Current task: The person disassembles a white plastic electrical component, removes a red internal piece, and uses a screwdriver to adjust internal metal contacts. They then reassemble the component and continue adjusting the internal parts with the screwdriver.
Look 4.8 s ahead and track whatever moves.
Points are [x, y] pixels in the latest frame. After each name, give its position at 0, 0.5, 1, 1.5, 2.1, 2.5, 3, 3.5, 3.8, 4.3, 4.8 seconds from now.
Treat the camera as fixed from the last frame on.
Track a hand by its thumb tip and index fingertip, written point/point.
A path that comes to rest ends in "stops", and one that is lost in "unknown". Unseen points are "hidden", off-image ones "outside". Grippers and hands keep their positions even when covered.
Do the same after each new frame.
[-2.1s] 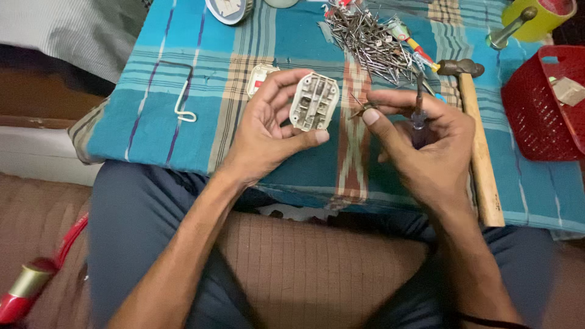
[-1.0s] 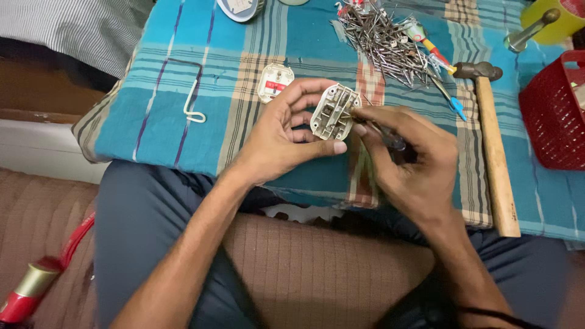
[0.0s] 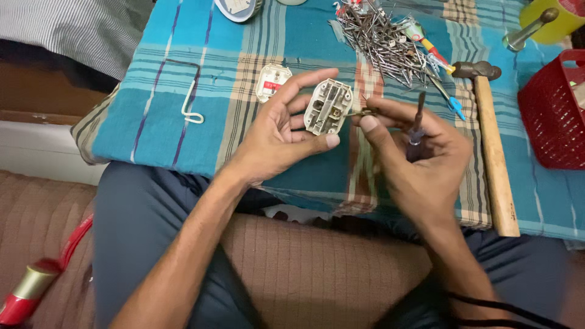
cream plastic plug adapter body: [328, 108] [329, 111] [329, 114] [330, 116] [331, 119] [334, 121] stops
screwdriver with translucent purple handle: [417, 131] [413, 129] [421, 129] [409, 137] [392, 140] [379, 147] [376, 150] [377, 147] [387, 138] [392, 143] [401, 142]
small brass contact piece: [360, 113] [356, 116] [364, 114] [358, 119] [353, 124] [346, 128] [345, 129] [346, 129] [353, 126] [355, 126] [358, 123]
left hand: [337, 145]/[332, 71] [336, 150]/[337, 76] [339, 155]/[332, 79] [341, 155]/[333, 81] [340, 158]/[334, 85] [341, 158]/[339, 91] stops
right hand: [369, 124]/[375, 102] [366, 126]/[367, 106] [373, 124]/[375, 104] [363, 130]/[368, 110] [355, 136]/[362, 112] [351, 138]/[355, 115] [350, 139]/[354, 116] [353, 139]/[356, 118] [359, 138]/[367, 111] [365, 135]/[370, 113] [370, 133]/[379, 120]

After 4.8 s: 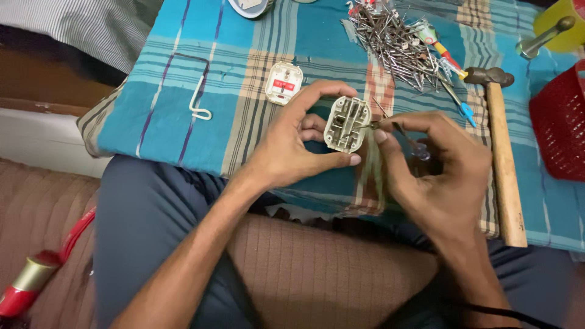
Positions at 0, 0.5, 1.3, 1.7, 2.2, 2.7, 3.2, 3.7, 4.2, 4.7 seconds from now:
cream plastic plug adapter body: [347, 124] [347, 129] [348, 130] [348, 131] [347, 130] [347, 130] [350, 132] [349, 132] [342, 126] [325, 128]
screwdriver with translucent purple handle: [414, 147] [403, 151] [402, 152] [402, 153] [401, 152] [400, 153] [395, 155] [409, 145] [454, 127] [423, 131]
small brass contact piece: [370, 126] [365, 128] [363, 129] [363, 130] [362, 130] [363, 128] [359, 134] [359, 135] [352, 129] [335, 129]
left hand: [352, 163]/[350, 94] [356, 167]/[353, 96] [356, 167]/[353, 97] [356, 169]/[353, 97] [355, 169]/[351, 97] [356, 168]/[352, 95] [356, 170]/[356, 100] [356, 169]/[353, 98] [352, 165]/[346, 91] [336, 162]/[322, 92]
right hand: [382, 137]/[392, 124] [374, 138]/[378, 125] [371, 138]/[377, 126] [371, 138]/[375, 124] [371, 140]/[375, 127] [375, 142]/[377, 129] [368, 147]/[371, 130] [379, 141]/[378, 122] [417, 122]/[416, 111] [403, 134]/[406, 123]

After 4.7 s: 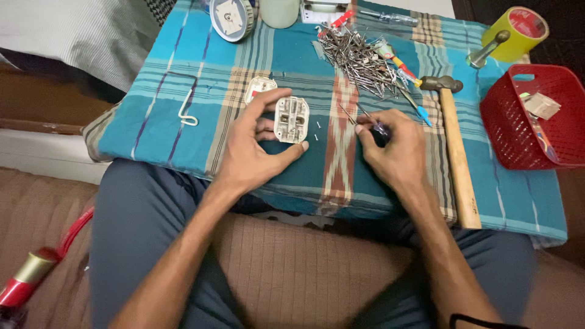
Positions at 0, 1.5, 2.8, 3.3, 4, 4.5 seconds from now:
cream plastic plug adapter body: [292, 120] [303, 137] [302, 131] [303, 133] [306, 134] [308, 136]
screwdriver with translucent purple handle: [377, 126] [352, 131] [336, 147] [334, 149] [329, 141] [337, 144]
small brass contact piece: [300, 121] [310, 141] [310, 133] [311, 134] [315, 136] hidden
left hand: [302, 147]/[288, 92] [306, 164]/[308, 110] [311, 151]/[297, 106] [311, 151]/[299, 107] [313, 154]/[309, 109] [311, 153]/[305, 97]
right hand: [361, 129]/[363, 120] [339, 139]/[350, 127] [326, 148]/[329, 135] [323, 150]/[325, 138] [324, 147]/[325, 137] [329, 145]/[331, 138]

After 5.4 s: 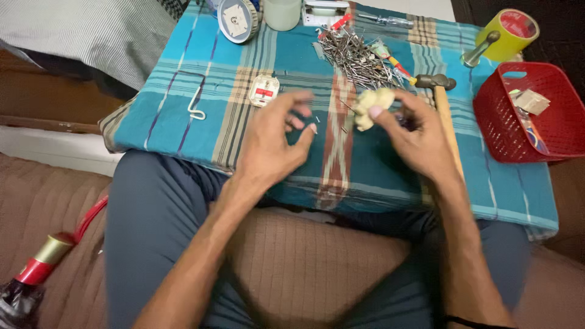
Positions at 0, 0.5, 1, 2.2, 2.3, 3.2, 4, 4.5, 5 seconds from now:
cream plastic plug adapter body: [372, 108] [379, 116] [352, 124] [339, 129] [339, 129] [338, 127] [335, 126] [343, 121] [358, 124]
screwdriver with translucent purple handle: [404, 119] [408, 122] [379, 127] [365, 125] [365, 125] [366, 130] [361, 125] [370, 133] [370, 126]
left hand: [312, 129]/[312, 92] [346, 135]/[341, 127] [321, 118]/[320, 114] [318, 123]/[323, 114] [317, 124]/[322, 116] [315, 117]/[317, 107] [316, 123]/[318, 114] [317, 119]/[317, 88] [340, 108]/[344, 73]
right hand: [372, 114]/[375, 99] [377, 126]/[388, 100] [350, 139]/[358, 105] [337, 148]/[344, 110] [337, 148]/[344, 110] [337, 139]/[344, 108] [332, 151]/[344, 109] [346, 134]/[348, 107] [374, 122]/[345, 104]

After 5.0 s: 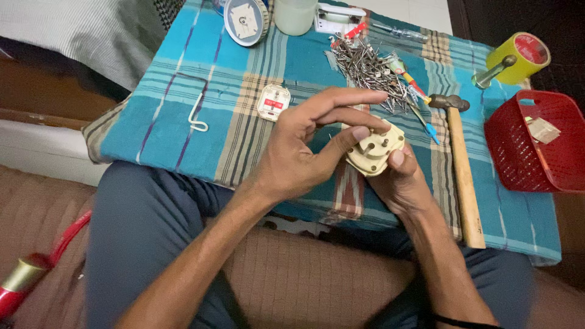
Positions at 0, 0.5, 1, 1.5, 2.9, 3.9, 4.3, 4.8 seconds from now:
cream plastic plug adapter body: [375, 147] [360, 144] [358, 133] [344, 141] [330, 129] [332, 128] [325, 130] [326, 129]
screwdriver with translucent purple handle: [386, 149] [388, 142] [390, 134] [393, 141] [379, 139] [377, 154] [369, 144] [369, 145]
left hand: [366, 136]/[374, 100] [355, 126]/[352, 97] [334, 123]/[333, 101] [328, 129]/[329, 135] [316, 112]/[322, 117] [316, 115]/[323, 112] [310, 116]/[316, 113] [309, 114]/[318, 111]
right hand: [398, 150]/[359, 122] [380, 146]/[352, 125] [346, 161]/[374, 116] [345, 168]/[361, 125] [378, 144]/[378, 127] [367, 146]/[359, 149] [367, 151]/[371, 135] [366, 148]/[373, 133]

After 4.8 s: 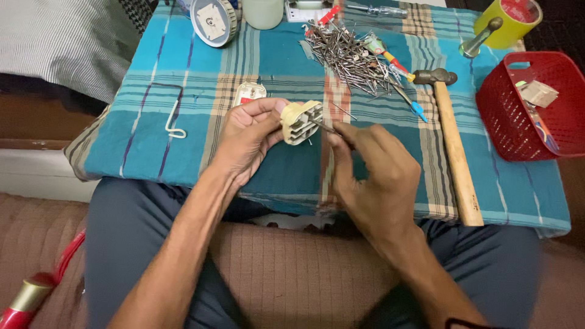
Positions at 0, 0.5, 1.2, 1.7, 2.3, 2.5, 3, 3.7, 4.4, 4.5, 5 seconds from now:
cream plastic plug adapter body: [301, 122] [307, 123] [297, 121] [293, 120] [294, 123] [298, 119] [299, 118] [301, 120] [318, 129] [318, 130] [334, 134]
screwdriver with translucent purple handle: [336, 133] [347, 140] [343, 140] [327, 156] [327, 151] [344, 143] [346, 146] [352, 144] [357, 138] [359, 138] [372, 130]
left hand: [280, 108]/[291, 104] [288, 111]/[294, 105] [280, 110]/[292, 104] [275, 108]/[288, 102] [277, 112]/[288, 105] [278, 107]/[286, 105] [277, 102]/[287, 98] [281, 103]/[292, 99] [300, 114]/[306, 112] [300, 115]/[307, 111] [300, 119]/[307, 107]
right hand: [335, 137]/[339, 121] [344, 131]/[333, 149] [317, 134]/[331, 118] [313, 154]/[317, 136] [312, 149]/[321, 135] [322, 137]/[331, 125] [332, 141]/[332, 144] [335, 142]/[334, 146] [313, 151]/[327, 110] [316, 149]/[328, 113] [344, 132]/[330, 123]

